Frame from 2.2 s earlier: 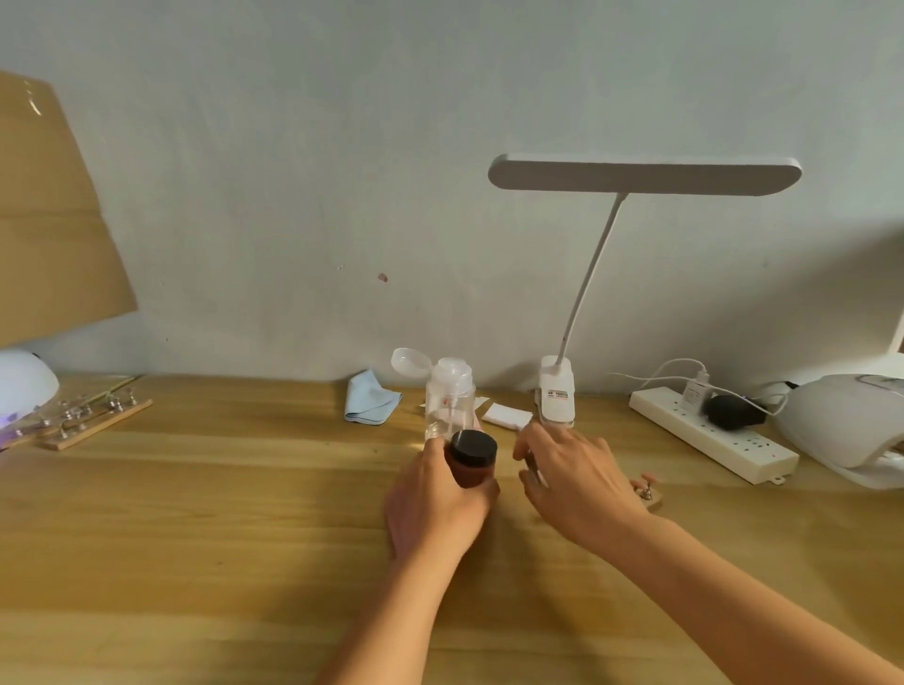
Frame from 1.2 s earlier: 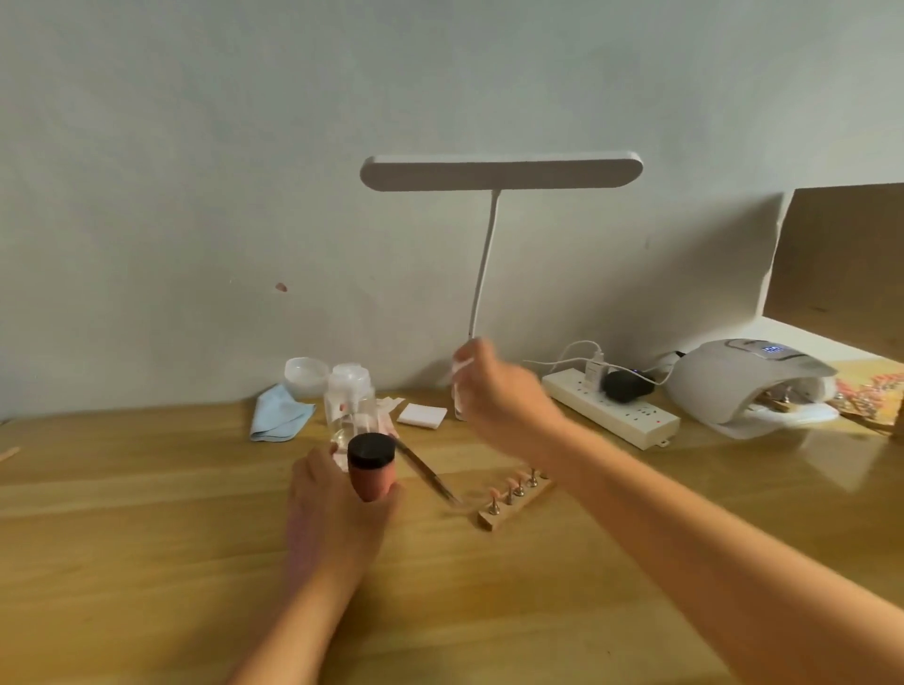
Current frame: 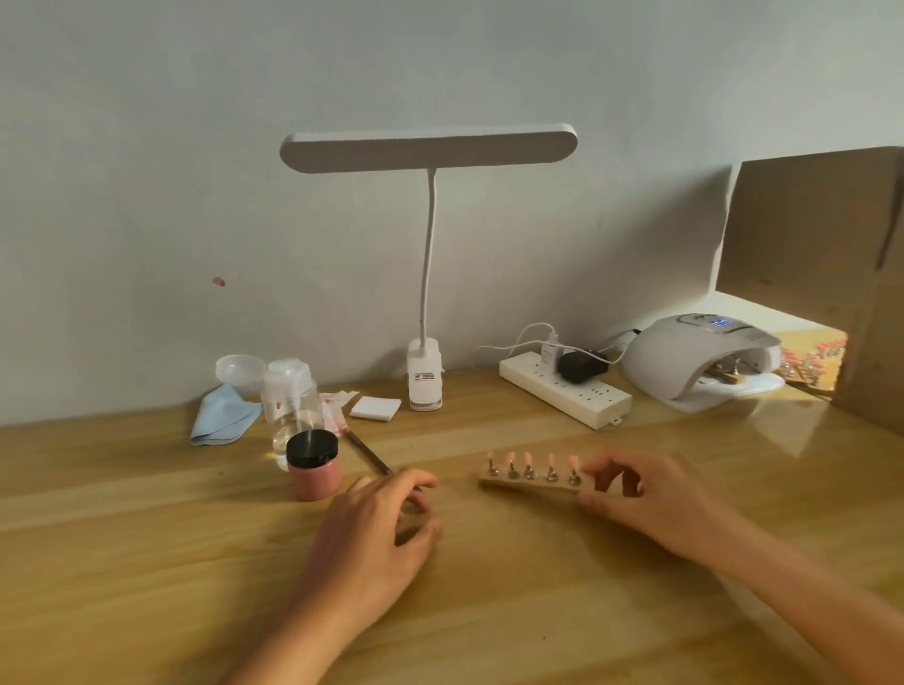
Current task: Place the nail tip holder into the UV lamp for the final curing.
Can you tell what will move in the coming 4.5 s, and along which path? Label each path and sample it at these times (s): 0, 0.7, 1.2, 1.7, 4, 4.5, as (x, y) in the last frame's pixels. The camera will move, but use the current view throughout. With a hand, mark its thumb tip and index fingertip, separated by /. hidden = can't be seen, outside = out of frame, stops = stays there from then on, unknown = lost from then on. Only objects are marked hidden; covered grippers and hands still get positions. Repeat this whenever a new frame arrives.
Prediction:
wooden holder with pink nail tips: (535, 479) (744, 382) (734, 376) (722, 372) stops
left hand: (447, 517)/(447, 483) (519, 473)/(501, 486) (516, 468)/(498, 477) (523, 462)/(515, 450) unknown
right hand: (576, 503)/(579, 486) (736, 404)/(755, 414) (737, 395)/(752, 393) (774, 344)/(774, 339) unknown

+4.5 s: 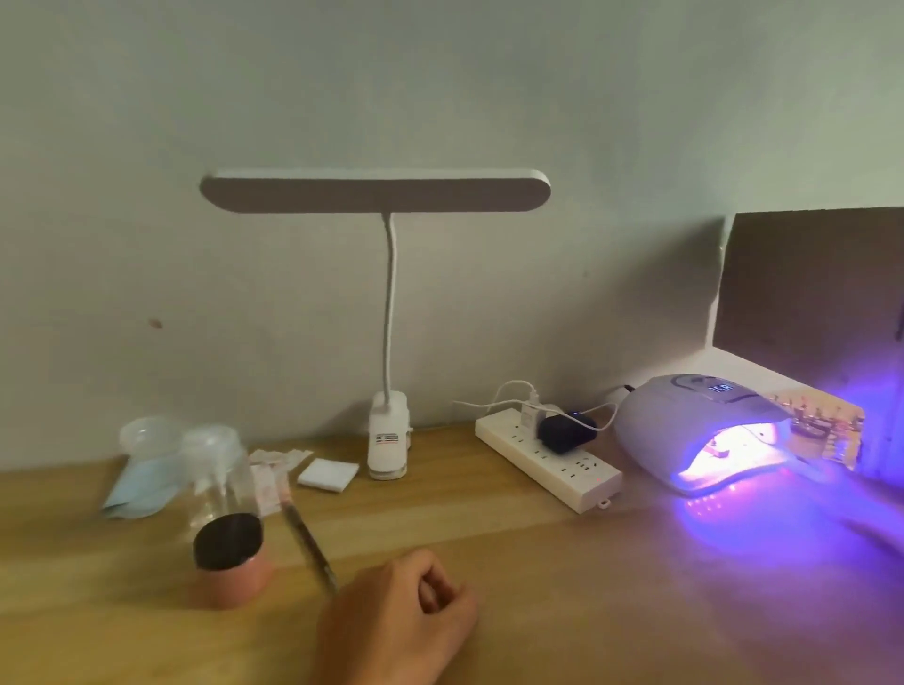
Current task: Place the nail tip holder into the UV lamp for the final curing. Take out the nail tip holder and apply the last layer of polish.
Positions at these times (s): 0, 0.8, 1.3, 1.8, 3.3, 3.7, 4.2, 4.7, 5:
pink gel polish jar: (234, 575) (234, 575) (234, 575) (234, 575) (212, 649) (235, 681) (209, 599) (173, 603) (173, 603)
black jar lid: (227, 540) (227, 540) (227, 540) (227, 540) (249, 628) (262, 651) (444, 585) (469, 633) (469, 633)
thin nail brush: (311, 545) (320, 554) (375, 495) (440, 560) (310, 607) (344, 602) (497, 535) (556, 522) (467, 558)
wooden holder with four nail tips: hidden outside outside outside hidden hidden (350, 612) (350, 612) (371, 628)
left hand: (493, 577)/(464, 574) outside outside outside (295, 651)/(239, 585) outside/(279, 603) (249, 616)/(234, 550) (244, 624)/(200, 595) outside/(337, 664)

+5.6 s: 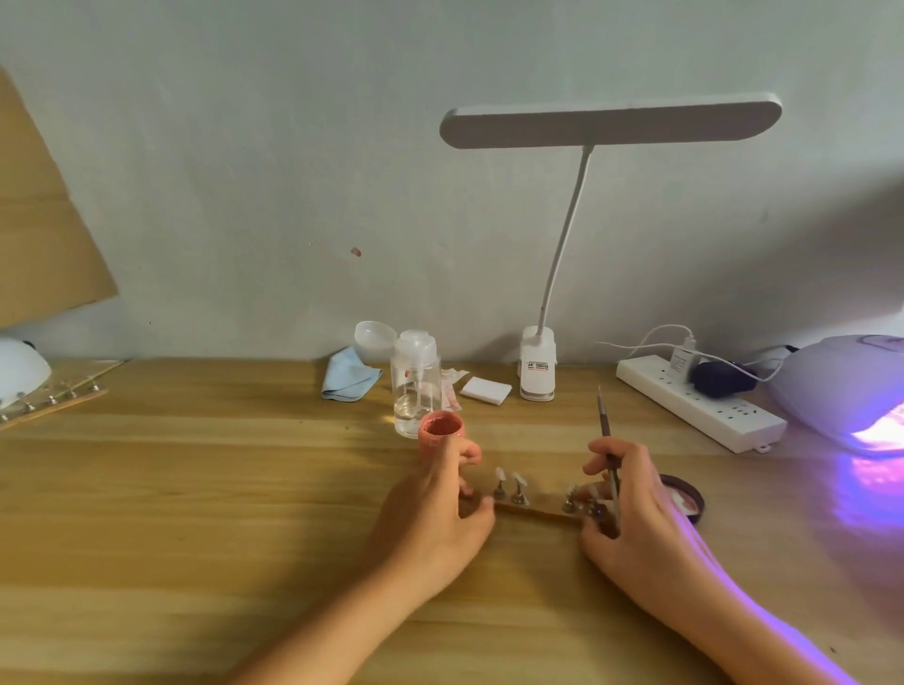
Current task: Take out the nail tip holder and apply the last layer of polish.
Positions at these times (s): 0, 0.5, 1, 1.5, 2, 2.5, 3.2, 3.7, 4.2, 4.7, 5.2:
pink gel polish jar: (439, 432) (439, 432) (439, 432) (439, 432) (443, 440) (448, 441) (469, 450) (459, 441) (428, 441) (427, 432) (427, 432)
thin nail brush: (610, 452) (609, 444) (600, 450) (593, 459) (605, 448) (607, 457) (536, 485) (529, 460) (585, 459) (589, 494) (610, 505)
wooden holder with four nail tips: (544, 506) (541, 505) (535, 509) (534, 512) (537, 493) (504, 490) stops
left hand: (493, 500)/(487, 454) (505, 502)/(504, 499) (511, 508)/(493, 492) (511, 502)/(514, 498) (457, 459)/(442, 428) (469, 468)/(442, 417) (490, 477)/(460, 423) (476, 468)/(450, 412) (445, 452)/(415, 416) (496, 490)/(487, 475) (505, 488)/(495, 488)
right hand: (585, 530)/(587, 452) (584, 511)/(587, 451) (570, 522)/(574, 459) (564, 521)/(571, 459) (575, 503)/(586, 442) (590, 452)/(569, 414) (518, 489)/(522, 483) (516, 463)/(509, 455) (561, 439)/(559, 446) (546, 456)/(528, 455) (529, 466)/(546, 480)

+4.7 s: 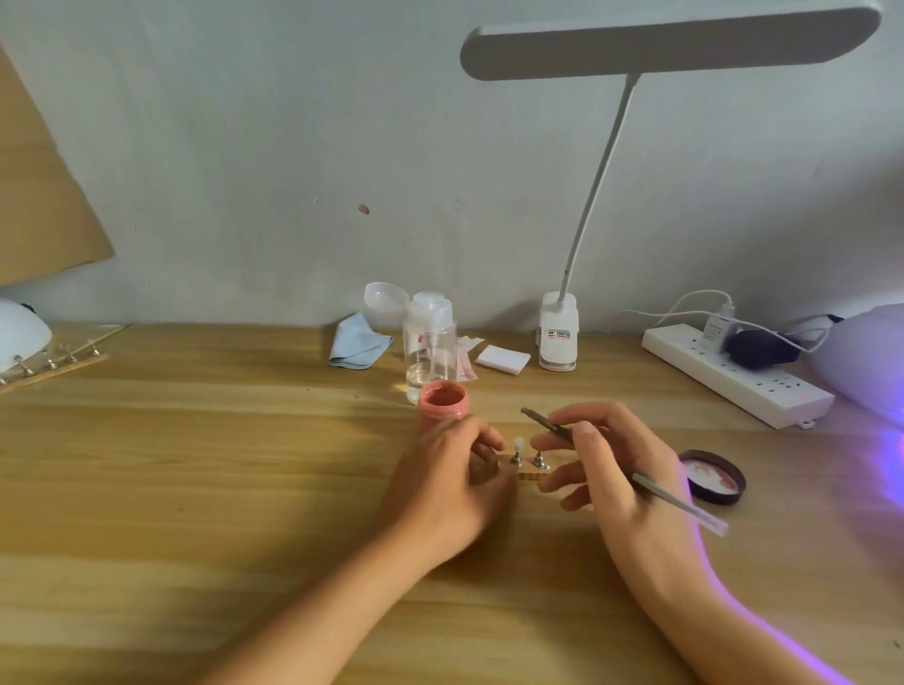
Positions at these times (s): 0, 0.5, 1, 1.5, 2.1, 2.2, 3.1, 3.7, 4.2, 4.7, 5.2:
thin nail brush: (626, 472) (649, 484) (653, 485) (646, 483) (642, 483) (664, 485) (645, 483) (648, 481) (662, 481) (644, 478) (644, 481)
left hand: (518, 465)/(508, 448) (527, 462)/(517, 462) (527, 460)/(516, 463) (527, 462)/(515, 463) (529, 462)/(514, 457) (528, 461)/(514, 464) (524, 465)/(514, 472) (525, 462)/(516, 463) (530, 461)/(529, 457) (526, 463)/(522, 464) (525, 465)/(520, 460)
right hand: (577, 429)/(557, 427) (557, 439)/(576, 455) (559, 444)/(582, 466) (556, 450)/(578, 470) (555, 444)/(575, 466) (567, 438)/(585, 463) (549, 437)/(572, 458) (558, 447)/(583, 464) (559, 415)/(564, 444) (556, 431)/(581, 459) (557, 443)/(578, 461)

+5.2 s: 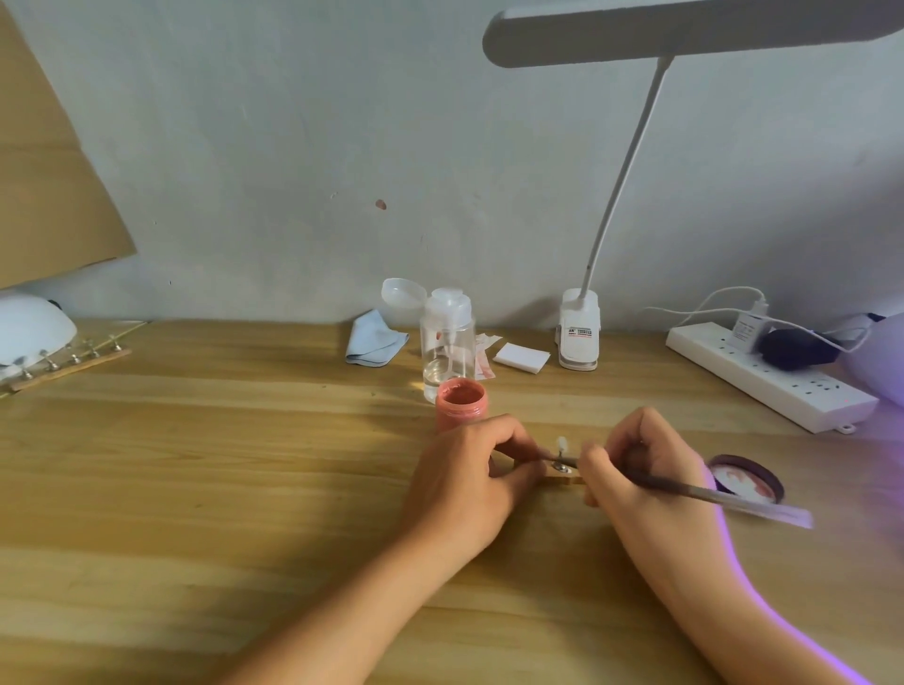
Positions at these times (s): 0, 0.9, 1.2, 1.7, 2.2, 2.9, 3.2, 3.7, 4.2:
pink gel polish jar: (462, 400) (462, 400) (462, 400) (462, 400) (463, 411) (493, 421) (475, 419) (480, 414) (467, 403)
thin nail brush: (675, 487) (670, 488) (700, 481) (638, 469) (614, 456) (585, 450) (628, 445) (657, 450) (666, 453)
left hand: (547, 467)/(541, 463) (548, 468)/(546, 463) (543, 463)/(544, 460) (555, 463)/(517, 448) (485, 431)/(447, 393) (511, 457)/(470, 389) (498, 444)/(454, 393) (486, 444)/(474, 388) (541, 476)/(535, 452)
right hand: (581, 446)/(604, 465) (580, 441)/(604, 460) (597, 411)/(617, 447) (589, 426)/(577, 413) (563, 446)/(565, 436) (547, 455)/(554, 444) (587, 438)/(586, 433) (596, 435)/(605, 443) (596, 439)/(615, 451)

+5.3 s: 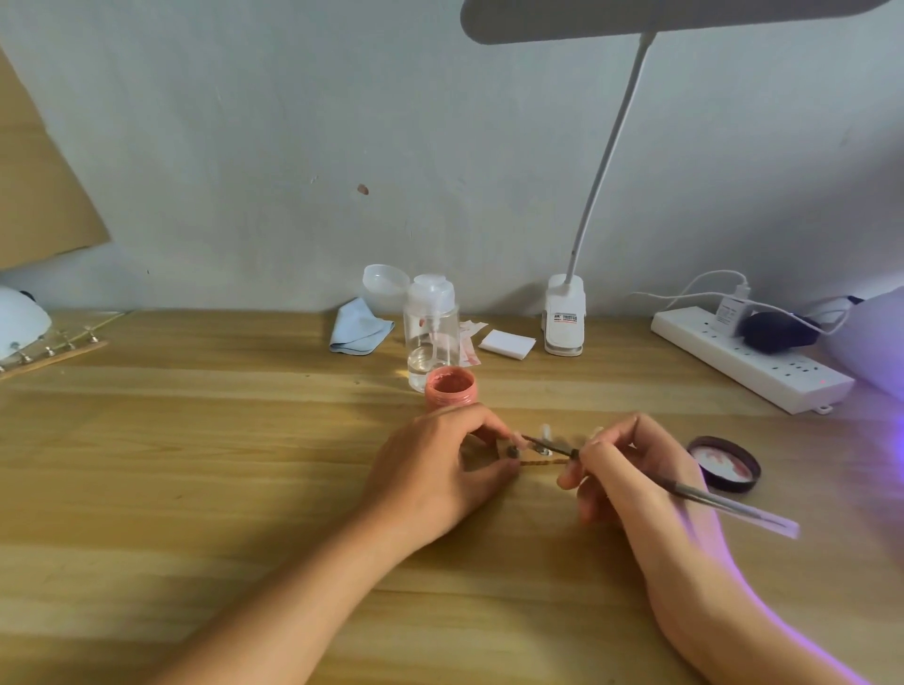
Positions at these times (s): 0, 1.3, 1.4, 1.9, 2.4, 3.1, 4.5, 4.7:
thin nail brush: (661, 483) (658, 492) (672, 499) (670, 511) (514, 344) (652, 474) (676, 509) (665, 499)
wooden holder with four nail tips: (555, 453) (552, 449) (552, 447) (547, 452) (510, 446) (518, 449) (529, 441) (528, 441)
left hand: (523, 465)/(521, 447) (518, 465)/(522, 440) (518, 465)/(526, 429) (518, 471)/(522, 442) (523, 466)/(511, 441) (521, 459)/(515, 436) stops
right hand: (577, 447)/(591, 462) (565, 455)/(587, 463) (580, 445)/(602, 448) (578, 455)/(599, 455) (486, 349)/(492, 350) (582, 444)/(591, 446) (599, 477)/(613, 478) (594, 462)/(606, 468)

